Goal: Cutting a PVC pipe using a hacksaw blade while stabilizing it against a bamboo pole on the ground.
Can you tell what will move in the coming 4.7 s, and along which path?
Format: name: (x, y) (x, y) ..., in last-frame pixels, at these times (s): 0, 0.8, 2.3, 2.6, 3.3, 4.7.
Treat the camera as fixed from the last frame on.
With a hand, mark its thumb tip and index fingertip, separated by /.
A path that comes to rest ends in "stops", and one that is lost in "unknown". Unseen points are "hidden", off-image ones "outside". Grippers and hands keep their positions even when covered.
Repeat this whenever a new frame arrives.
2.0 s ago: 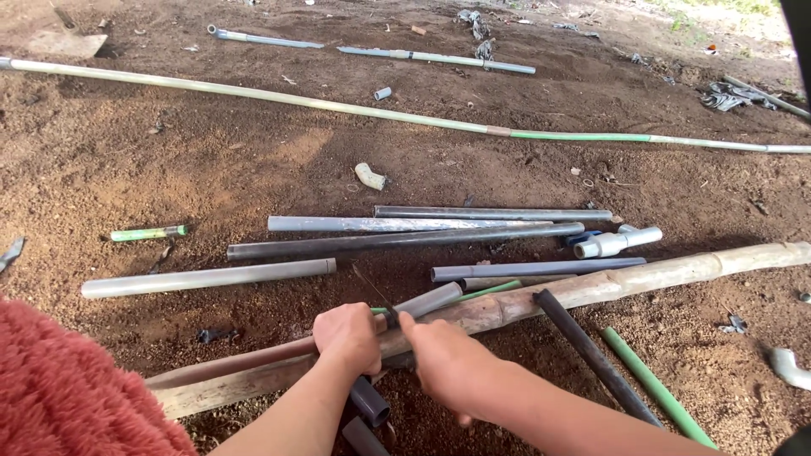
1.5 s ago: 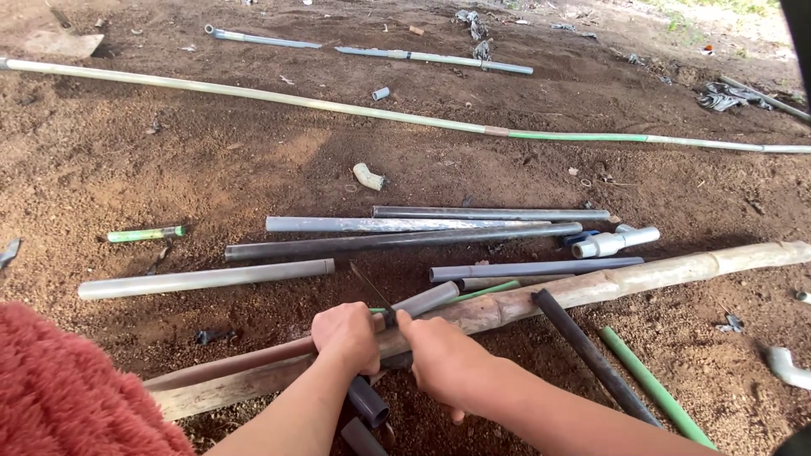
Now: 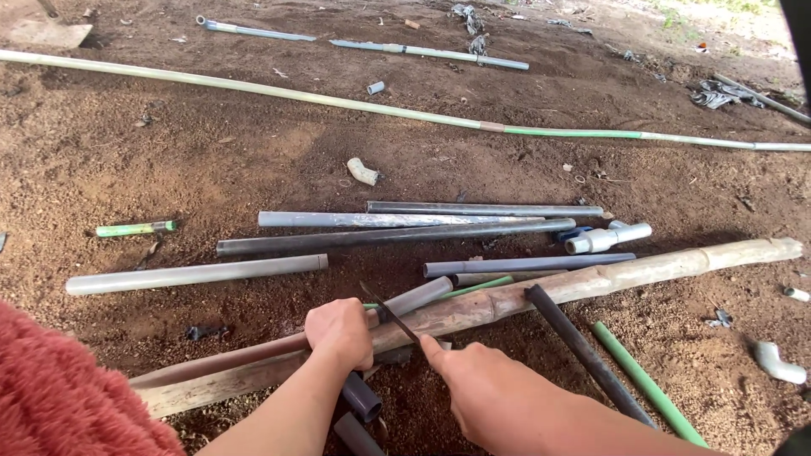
hacksaw blade: (398, 322) (381, 305) (390, 314) (380, 298) stops
left hand: (358, 362)/(358, 345) (363, 368)/(358, 343) (358, 367)/(355, 345) (362, 365)/(360, 346) (358, 355)/(356, 334) (367, 332)/(357, 325)
right hand: (477, 394)/(422, 335) (453, 382)/(410, 319) (451, 382)/(413, 337) (438, 368)/(404, 319) (431, 365)/(397, 314) (409, 349)/(398, 312)

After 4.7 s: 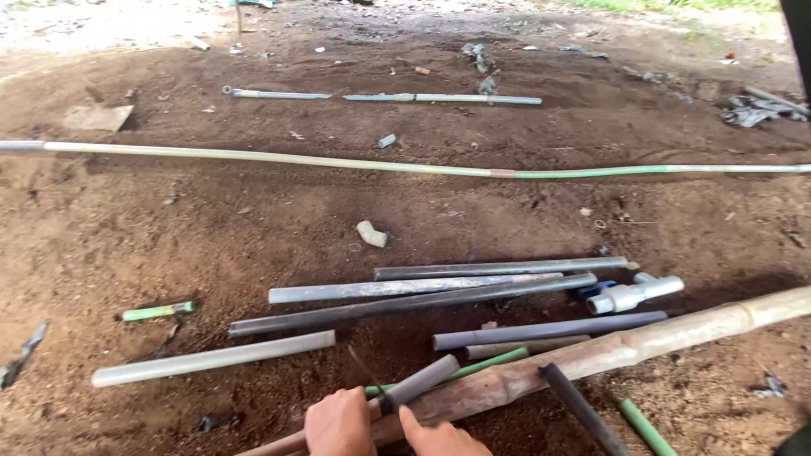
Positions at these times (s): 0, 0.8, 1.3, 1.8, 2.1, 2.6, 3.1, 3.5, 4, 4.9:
hacksaw blade: (384, 396) (376, 387) (377, 387) (377, 389) (393, 409) (391, 413) (383, 401) (376, 393) (381, 397) (388, 411)
left hand: (371, 425)/(361, 417) (367, 455)/(360, 418) outside/(361, 423) stops
right hand: outside/(400, 409) outside/(395, 404) outside/(397, 403) outside/(393, 400) outside/(410, 426) outside/(409, 429) outside/(405, 423) outside/(399, 411) outside/(404, 414) outside/(407, 426)

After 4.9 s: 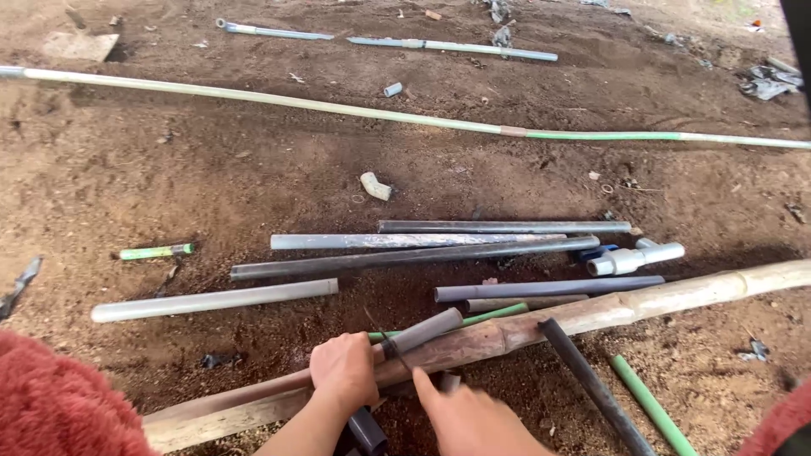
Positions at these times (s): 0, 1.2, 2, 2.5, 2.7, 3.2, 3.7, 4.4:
hacksaw blade: (395, 351) (395, 353) (401, 353) (411, 366) (395, 346) (401, 356) stops
right hand: (434, 446)/(413, 366) (436, 444)/(415, 372) (457, 440)/(424, 375) outside/(435, 391) (452, 419)/(415, 366) (457, 451)/(421, 379) outside/(426, 385) (461, 448)/(426, 386)

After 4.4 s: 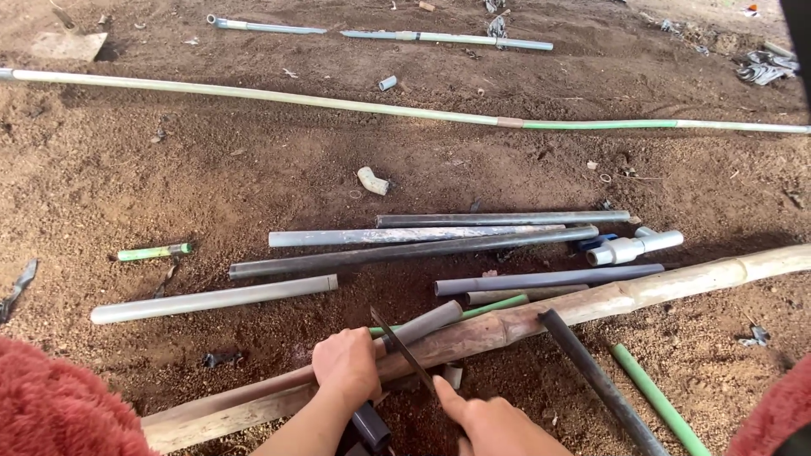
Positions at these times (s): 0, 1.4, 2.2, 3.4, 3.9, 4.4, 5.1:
hacksaw blade: (405, 353) (384, 330) (400, 346) (384, 326) (399, 344) (411, 361) (402, 346)
right hand: (465, 441)/(429, 380) (439, 387)/(401, 342) (455, 428)/(427, 360) (449, 406)/(412, 350) (462, 421)/(430, 378) outside/(444, 394) (463, 436)/(432, 379)

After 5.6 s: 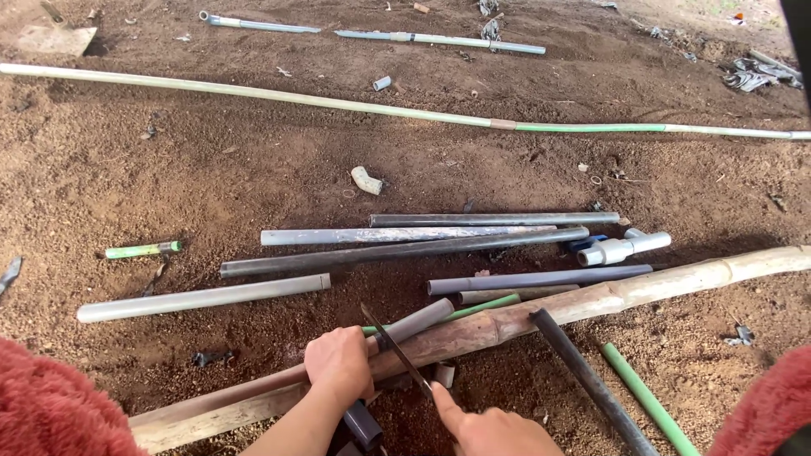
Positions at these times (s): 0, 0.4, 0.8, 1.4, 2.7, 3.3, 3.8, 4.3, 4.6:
hacksaw blade: (399, 351) (385, 333) (385, 331) (385, 333) (381, 330) (383, 331) (382, 328) (394, 347) (381, 331)
right hand: (451, 450)/(430, 383) (448, 423)/(413, 357) (447, 436)/(408, 355) (451, 429)/(408, 356) (433, 430)/(406, 351) (437, 427)/(407, 353) (429, 421)/(402, 347) (448, 445)/(421, 379) (437, 398)/(402, 361)

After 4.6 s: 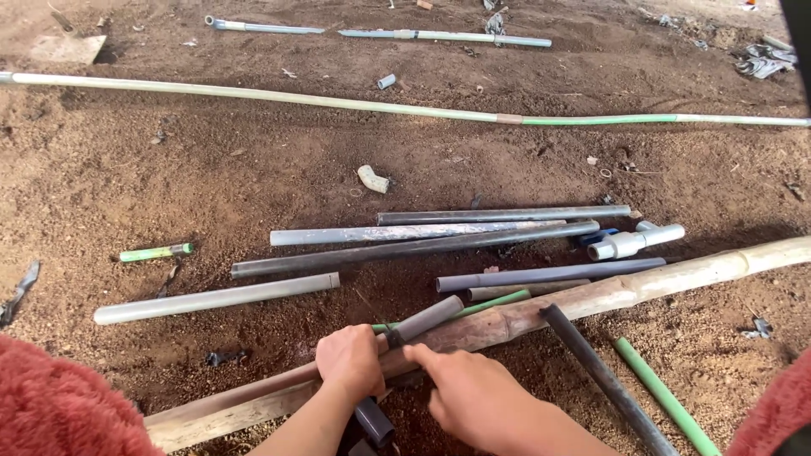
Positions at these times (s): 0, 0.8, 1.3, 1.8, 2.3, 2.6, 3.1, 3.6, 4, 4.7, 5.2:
hacksaw blade: (389, 329) (394, 337) (396, 338) (392, 334) (390, 330) (400, 341) (400, 342) (407, 353) (410, 343) (387, 324) (391, 328)
right hand: (446, 396)/(410, 359) (467, 424)/(420, 374) (459, 424)/(417, 373) (453, 408)/(413, 363) (450, 401)/(410, 362) (465, 431)/(423, 377) (447, 437)/(422, 379) (468, 441)/(425, 392) (474, 416)/(436, 370) (441, 386)/(406, 352) (446, 395)/(414, 358)

